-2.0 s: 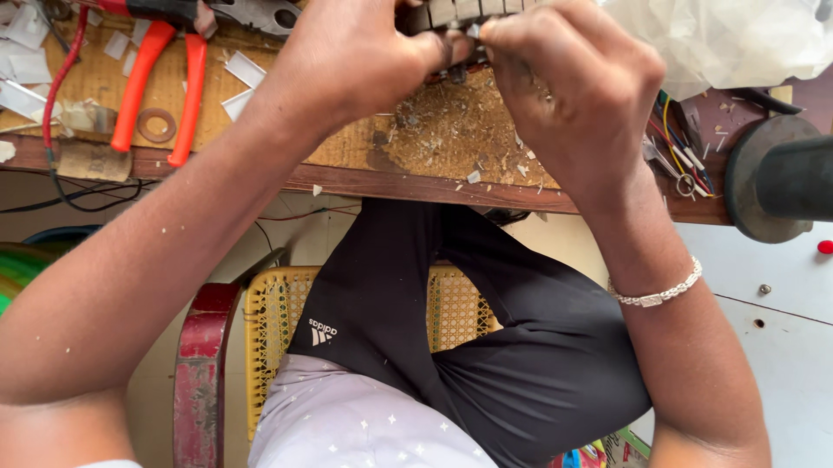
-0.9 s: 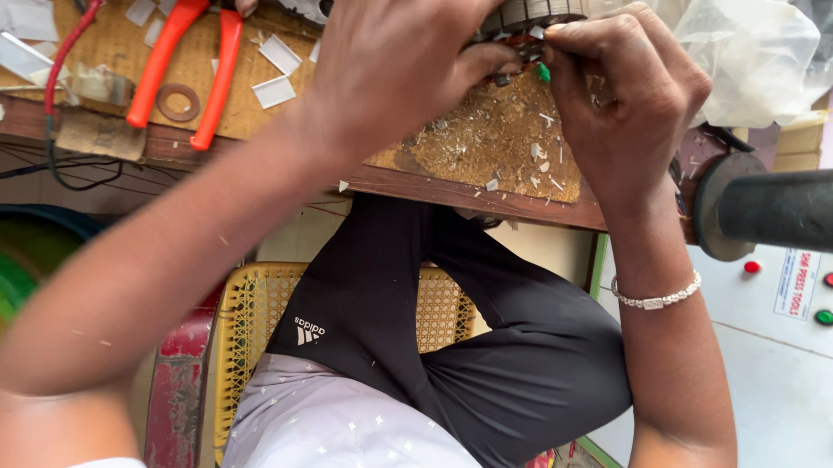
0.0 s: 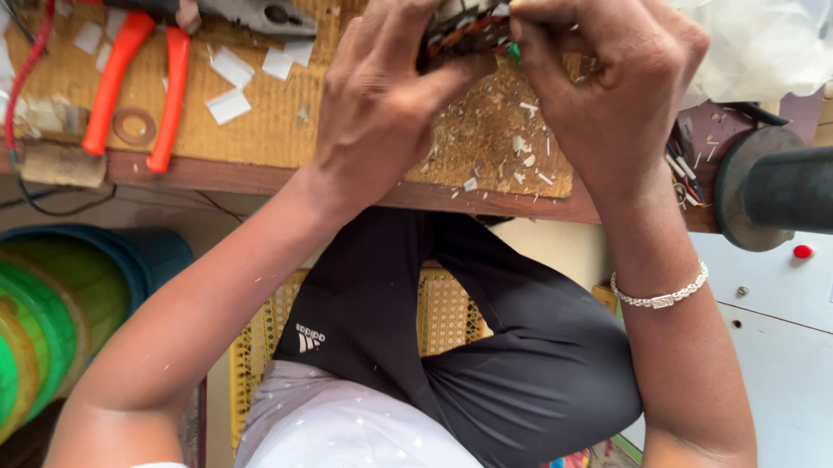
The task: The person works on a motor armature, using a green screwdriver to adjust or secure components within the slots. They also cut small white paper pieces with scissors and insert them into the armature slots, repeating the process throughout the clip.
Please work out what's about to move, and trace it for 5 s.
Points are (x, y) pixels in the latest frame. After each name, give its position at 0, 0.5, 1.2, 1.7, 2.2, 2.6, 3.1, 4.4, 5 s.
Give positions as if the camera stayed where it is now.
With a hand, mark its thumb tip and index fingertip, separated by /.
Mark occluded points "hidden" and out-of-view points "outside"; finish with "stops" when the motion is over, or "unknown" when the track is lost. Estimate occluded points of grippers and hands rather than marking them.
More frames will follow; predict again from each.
motor armature with copper windings and shaft: (469, 21) (474, 21) (513, 21) (510, 14) (510, 22) (520, 18) (528, 20) outside outside
small folded white paper piece: (501, 10) (503, 15) (515, 41) (510, 35) hidden hidden hidden hidden hidden
left hand: (466, 67)/(495, 50) (491, 22)/(470, 0) (490, 52)/(478, 13) (465, 51)/(460, 14) (462, 54)/(454, 27) (455, 53)/(457, 18) (462, 44)/(471, 17) (482, 25)/outside (471, 29)/outside
right hand: (540, 33)/(532, 20) (542, 36)/(535, 16) (547, 56)/(534, 50) (538, 53)/(527, 44) (535, 63)/(522, 51) (529, 48)/(522, 42) (535, 52)/(517, 39) (522, 62)/(520, 6) (527, 67)/(524, 14)

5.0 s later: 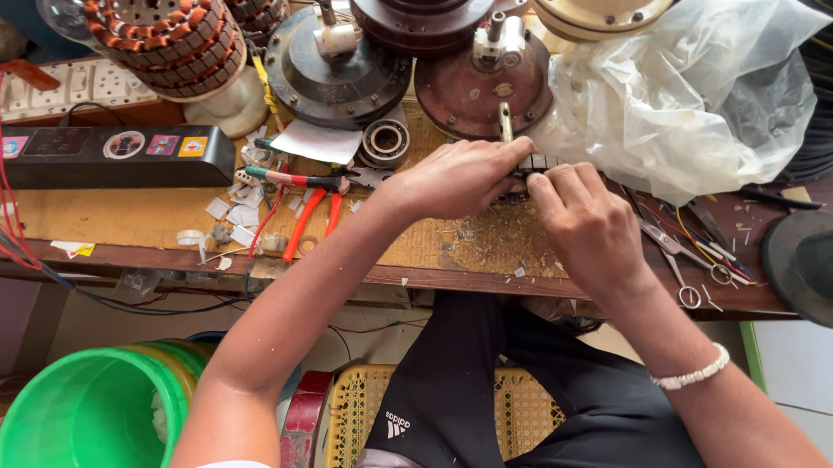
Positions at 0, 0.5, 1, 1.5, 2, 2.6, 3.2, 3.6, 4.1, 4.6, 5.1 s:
motor armature with copper windings and shaft: (523, 170) (518, 165) (519, 221) (521, 212) (518, 213) (506, 215) (506, 214) (503, 221) (500, 224) (489, 216) (493, 224)
left hand: (512, 187)/(519, 157) (508, 185)/(522, 144) (524, 240)/(518, 188) (525, 228)/(510, 194) (529, 225)/(506, 198) (510, 233)/(497, 201) (517, 236)/(513, 198) (515, 240)/(510, 205) (508, 241)/(498, 206) (481, 235)/(498, 195) (491, 247)/(487, 204)
right hand: (549, 204)/(538, 176) (541, 194)/(530, 176) (528, 237)/(538, 196) (525, 235)/(533, 192) (526, 225)/(538, 184) (521, 237)/(516, 194) (524, 232)/(521, 185) (524, 239)/(517, 185) (530, 248)/(519, 197) (526, 233)/(523, 200) (529, 235)/(525, 203)

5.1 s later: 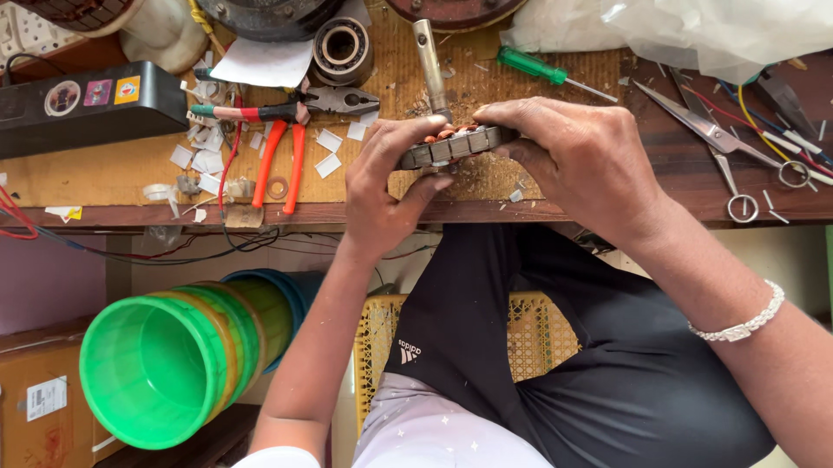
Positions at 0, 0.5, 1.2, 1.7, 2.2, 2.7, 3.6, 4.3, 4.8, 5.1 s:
motor armature with copper windings and shaft: (449, 147) (448, 152) (473, 164) (476, 143) (464, 135) (473, 129) (497, 106) (480, 107) (500, 102) (499, 95)
green-handled screwdriver: (552, 74) (552, 74) (552, 74) (552, 74) (547, 83) (581, 82) (632, 87) (570, 180) (539, 181) (535, 173)
left hand: (454, 175)/(436, 122) (455, 162)/(437, 137) (472, 186)/(461, 154) (474, 169)/(457, 135) (473, 155)/(456, 105) (460, 141)/(459, 79) (492, 136)/(486, 84) (491, 133)/(447, 65) (491, 132)/(508, 77) (489, 127)/(506, 73)
right hand: (500, 153)/(485, 112) (499, 158)/(482, 117) (532, 157)/(507, 122) (532, 117)/(530, 81) (573, 100)/(570, 78) (582, 99)/(576, 68) (646, 60)/(649, 49) (561, 180)/(557, 176) (517, 159)/(515, 142) (514, 152)/(511, 128)

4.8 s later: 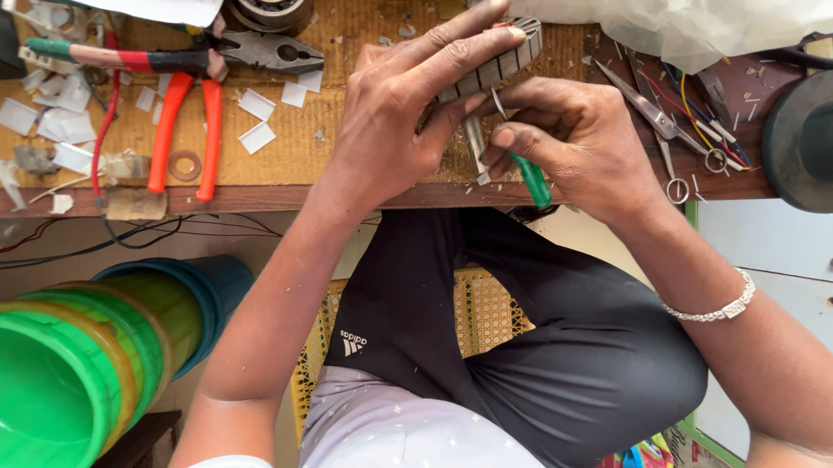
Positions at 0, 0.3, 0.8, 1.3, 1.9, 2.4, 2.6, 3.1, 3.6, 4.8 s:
motor armature with copper windings and shaft: (482, 68) (482, 59) (481, 59) (482, 58) (481, 51) (471, 50) (471, 47) (476, 41) (455, 40) (457, 37)
green-handled screwdriver: (521, 159) (517, 138) (535, 135) (537, 141) (586, 168) (604, 129) (611, 114) (626, 79) (617, 105) (620, 83)
small folded white paper piece: hidden hidden hidden hidden (473, 41) (463, 30) (463, 29) (435, 9) outside hidden
left hand: (469, 102)/(502, 37) (469, 95)/(501, 31) (473, 96)/(504, 32) (473, 94)/(518, 21) (483, 5)/(474, 7) outside outside (487, 4)/(449, 10) outside (455, 89)/outside
right hand: (497, 133)/(491, 115) (492, 125)/(486, 99) (493, 119)/(481, 103) (490, 117)/(482, 93) (520, 133)/(528, 97) (569, 127)/(587, 67) (581, 103)/(612, 40) (600, 123)/(628, 53) (587, 106)/(608, 63) (575, 105)/(575, 22)

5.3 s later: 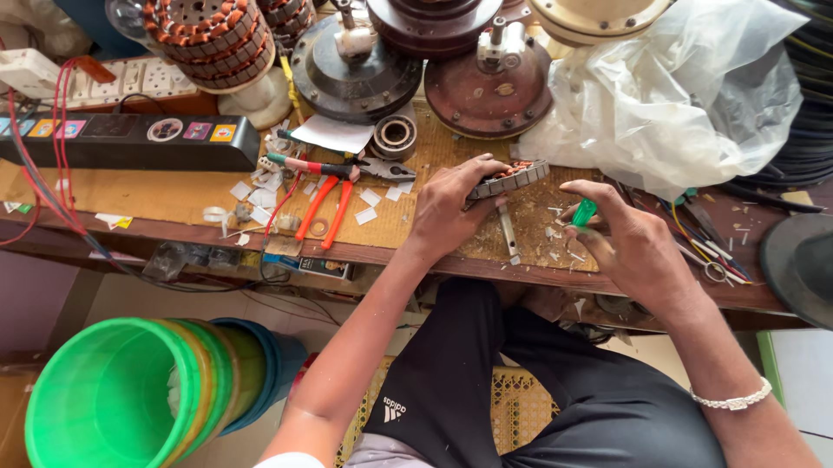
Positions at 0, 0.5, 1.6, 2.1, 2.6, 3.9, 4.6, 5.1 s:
motor armature with copper windings and shaft: (504, 181) (519, 224) (533, 213) (522, 216) (512, 214) (526, 206) (509, 203) (501, 207)
green-handled screwdriver: (583, 213) (631, 270) (598, 252) (588, 270) (624, 249) (590, 257) (528, 181) (528, 181)
left hand: (505, 202)/(504, 165) (510, 236)/(529, 199) (533, 236)/(542, 196) (516, 237)/(530, 197) (509, 241)/(525, 197) (504, 221)/(518, 192) (507, 231)/(511, 184) (488, 223)/(496, 188)
right hand: (571, 236)/(572, 181) (596, 263)/(623, 245) (570, 238)/(586, 225) (555, 260)/(566, 249) (591, 242)/(606, 229) (557, 248)/(564, 239) (576, 200)/(561, 180) (518, 234)/(510, 181)

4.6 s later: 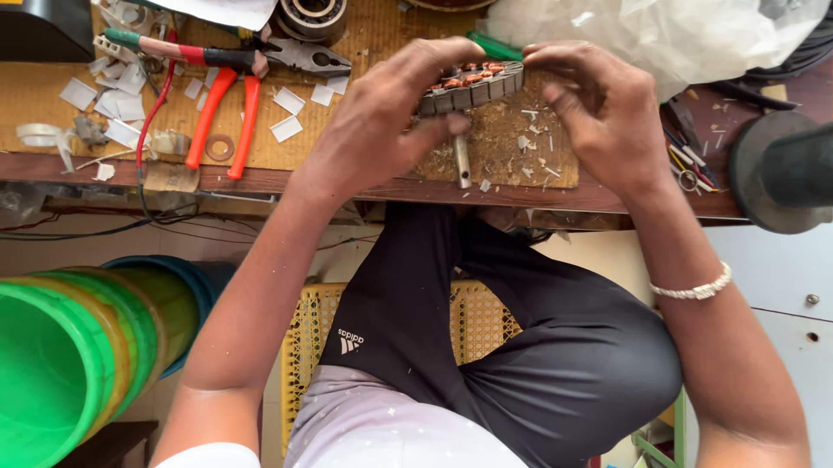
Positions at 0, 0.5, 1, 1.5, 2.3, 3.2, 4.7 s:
motor armature with copper windings and shaft: (466, 90) (455, 95) (453, 92) (461, 98) (452, 84) (452, 84) (446, 69)
small folded white paper piece: hidden hidden hidden hidden (372, 85) (512, 139) (493, 88)
left hand: (460, 129)/(467, 60) (434, 119)/(447, 67) (435, 118)/(451, 75) (458, 121)/(457, 78) (359, 103)/(349, 65) (470, 135)/(468, 134) (438, 89)/(433, 36)
right hand: (546, 83)/(531, 53) (474, 133)/(465, 55) (470, 120)/(468, 52) (470, 120)/(467, 65) (543, 108)/(550, 69) (487, 150)/(490, 123) (498, 93)/(512, 82)

